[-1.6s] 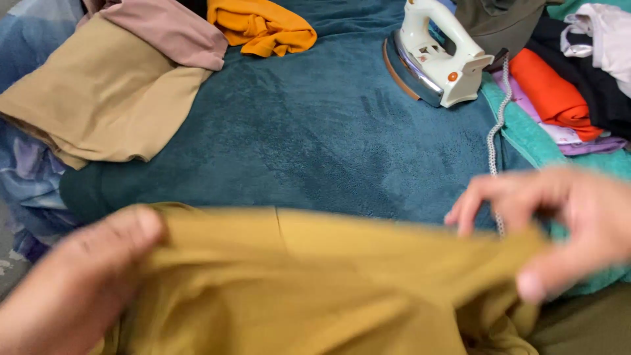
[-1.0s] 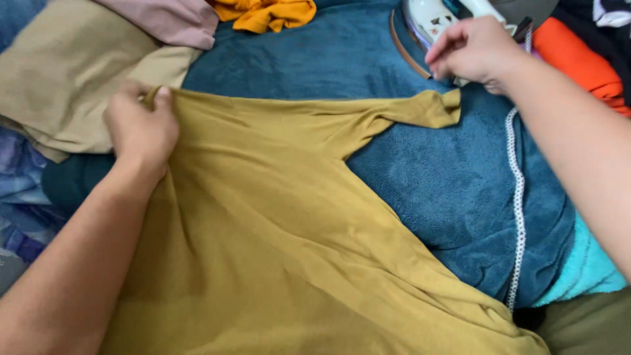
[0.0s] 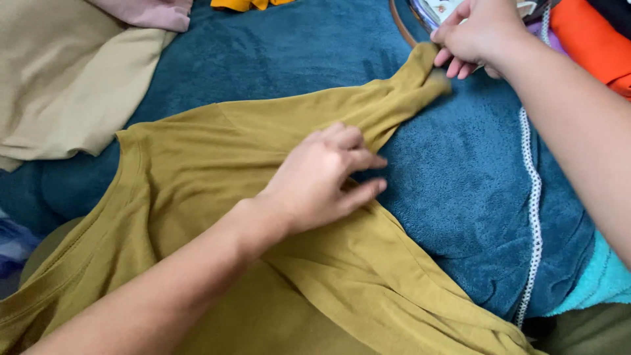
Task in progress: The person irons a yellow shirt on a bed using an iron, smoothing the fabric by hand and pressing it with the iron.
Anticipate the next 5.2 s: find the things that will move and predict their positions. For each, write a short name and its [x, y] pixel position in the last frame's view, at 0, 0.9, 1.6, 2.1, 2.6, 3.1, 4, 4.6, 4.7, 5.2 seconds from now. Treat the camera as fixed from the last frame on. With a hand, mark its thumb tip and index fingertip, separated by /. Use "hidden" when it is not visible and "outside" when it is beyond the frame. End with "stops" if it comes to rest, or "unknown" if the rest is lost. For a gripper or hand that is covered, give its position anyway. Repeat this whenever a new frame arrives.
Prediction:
mustard yellow shirt: [261, 232] [258, 237] [257, 239] [254, 211] [248, 212] [225, 202] [252, 154] stops
white corded iron: [439, 12] [439, 12] [439, 12] [439, 12] [428, 20] [464, 8] outside outside outside [503, 1]
left hand: [367, 176]/[367, 160] [346, 184]/[322, 173] [229, 92]/[209, 76] [144, 82]/[132, 99] [199, 89]/[183, 53] [413, 84]/[400, 44] [404, 71]/[408, 41] [374, 55]/[359, 33] [373, 63]/[363, 44] [366, 75]/[360, 48]
right hand: [438, 31]/[443, 36] [441, 81]/[461, 90] [422, 59]/[423, 50] [394, 15]/[394, 18] [395, 11]/[399, 14] outside outside/[539, 13] outside/[444, 12] outside/[440, 9] [453, 18]/[480, 68]

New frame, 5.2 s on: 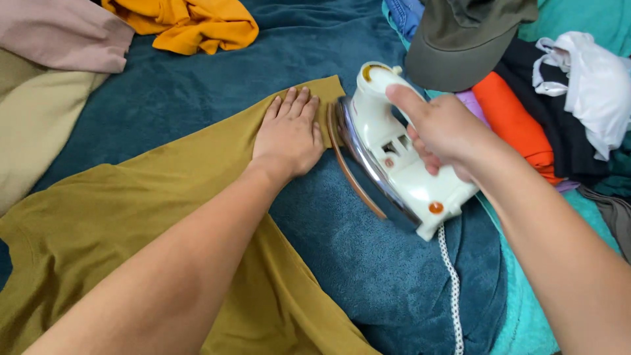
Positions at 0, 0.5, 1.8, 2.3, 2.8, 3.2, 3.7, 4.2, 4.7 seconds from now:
mustard yellow shirt: [158, 247] [158, 247] [158, 247] [158, 247] [178, 284] [186, 273] [182, 272] [179, 273] [163, 271]
white corded iron: [396, 153] [373, 131] [349, 122] [345, 122] [341, 132] [329, 150] [301, 145] [289, 137] [324, 133]
left hand: [316, 124]/[312, 96] [301, 133]/[289, 102] [263, 143]/[243, 111] [258, 145]/[238, 114] [232, 143]/[221, 128] [216, 138]/[198, 138] [197, 130]/[179, 121] [187, 134]/[160, 107] [213, 131]/[217, 113]
right hand: [391, 90]/[416, 136] [366, 72]/[391, 111] [320, 68]/[346, 109] [312, 68]/[342, 113] [303, 80]/[341, 121] [292, 108]/[338, 144] [260, 105]/[306, 141] [243, 101]/[300, 136] [296, 76]/[332, 125]

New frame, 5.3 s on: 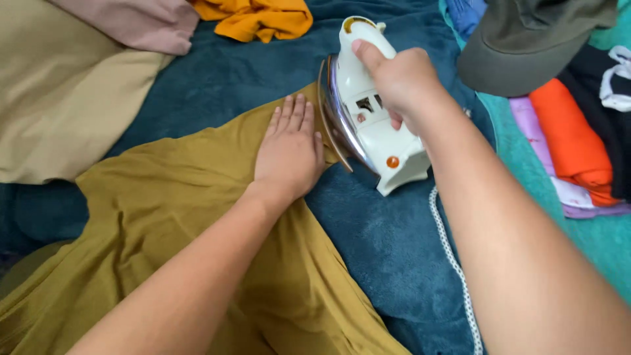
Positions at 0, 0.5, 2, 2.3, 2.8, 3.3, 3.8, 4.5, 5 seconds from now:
white corded iron: [373, 106] [387, 99] [402, 105] [400, 111] [390, 129] [382, 132] [371, 112] [352, 136] [321, 140]
left hand: [319, 132]/[307, 101] [320, 133]/[308, 101] [335, 148]/[308, 99] [334, 147]/[306, 100] [319, 142]/[305, 105] [316, 142]/[304, 106] [311, 144]/[285, 109] [250, 156]/[235, 120] [166, 157]/[140, 161]
right hand: [355, 43]/[377, 90] [380, 29]/[398, 79] [396, 39]/[409, 86] [390, 42]/[399, 92] [378, 64]/[394, 114] [363, 68]/[380, 119] [348, 52]/[372, 75] [314, 100]/[339, 111] [283, 108]/[317, 119]

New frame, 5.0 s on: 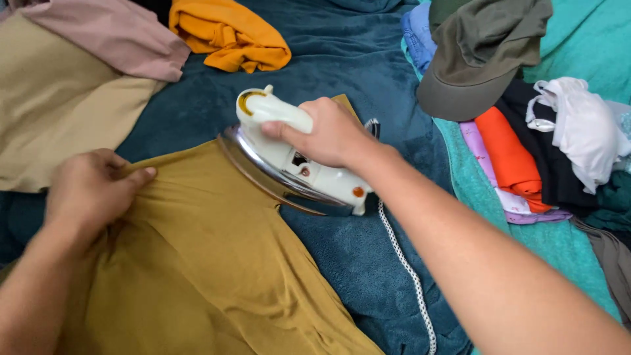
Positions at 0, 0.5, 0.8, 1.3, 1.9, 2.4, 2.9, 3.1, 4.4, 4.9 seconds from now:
white corded iron: [298, 158] [264, 159] [252, 158] [253, 145] [249, 150] [224, 151] [248, 140] [259, 168] [330, 169] [336, 149]
left hand: [154, 173]/[130, 176] [132, 166]/[106, 154] [130, 165]/[105, 155] [124, 165]/[89, 153] [125, 168]/[95, 155] [125, 167]/[91, 153] [119, 169]/[90, 156] [120, 169]/[96, 155] [264, 194]/[242, 153] [264, 199]/[244, 156]
right hand: [263, 130]/[294, 140] [217, 132]/[257, 135] [207, 144]/[243, 140] [207, 126]/[247, 121] [205, 125]/[241, 126] [168, 129]/[216, 122] [207, 117]/[251, 119] [243, 171]/[259, 151] [310, 159]/[335, 142] [319, 137]/[348, 120]

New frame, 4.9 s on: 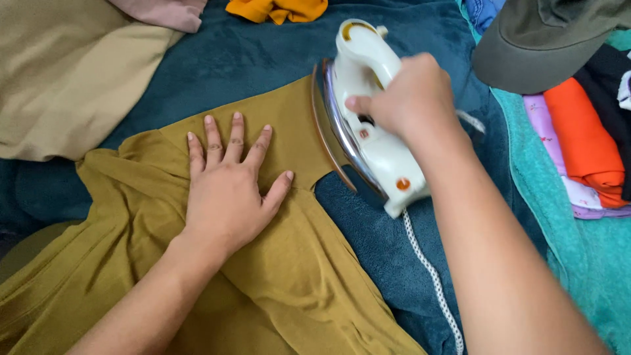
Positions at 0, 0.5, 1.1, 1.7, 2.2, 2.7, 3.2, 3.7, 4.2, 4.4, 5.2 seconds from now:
white corded iron: [370, 120] [371, 78] [388, 79] [437, 109] [429, 121] [418, 111] [411, 83] [402, 92] [395, 109] [392, 100] [372, 123]
right hand: [351, 105]/[386, 86] [352, 57]/[389, 43] [370, 58]/[413, 46] [421, 88]/[454, 82] [412, 103]/[446, 93] [399, 93]/[431, 94] [391, 68]/[417, 64] [380, 81]/[413, 65] [379, 105]/[404, 84] [370, 89]/[399, 87] [370, 130]/[383, 111]

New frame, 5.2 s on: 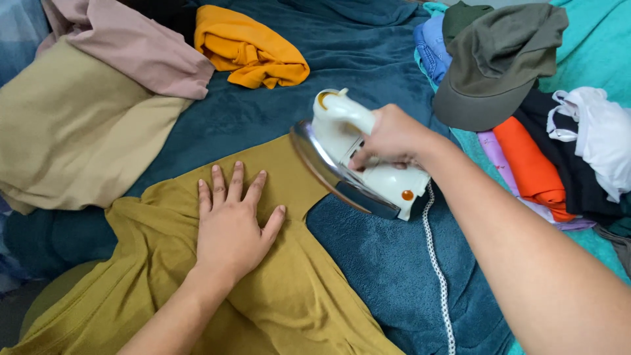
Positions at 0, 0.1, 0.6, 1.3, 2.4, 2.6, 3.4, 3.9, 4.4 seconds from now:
white corded iron: [357, 158] [356, 159] [357, 157] [352, 137] [387, 155] [386, 134] [393, 185] [370, 148] [356, 150]
right hand: [355, 164]/[365, 147] [355, 166]/[366, 146] [343, 129]/[349, 143] [353, 84]/[354, 115] [404, 103]/[401, 137] [401, 85]/[395, 115] [428, 141]/[411, 177] [372, 94]/[378, 128] [350, 101]/[369, 135]

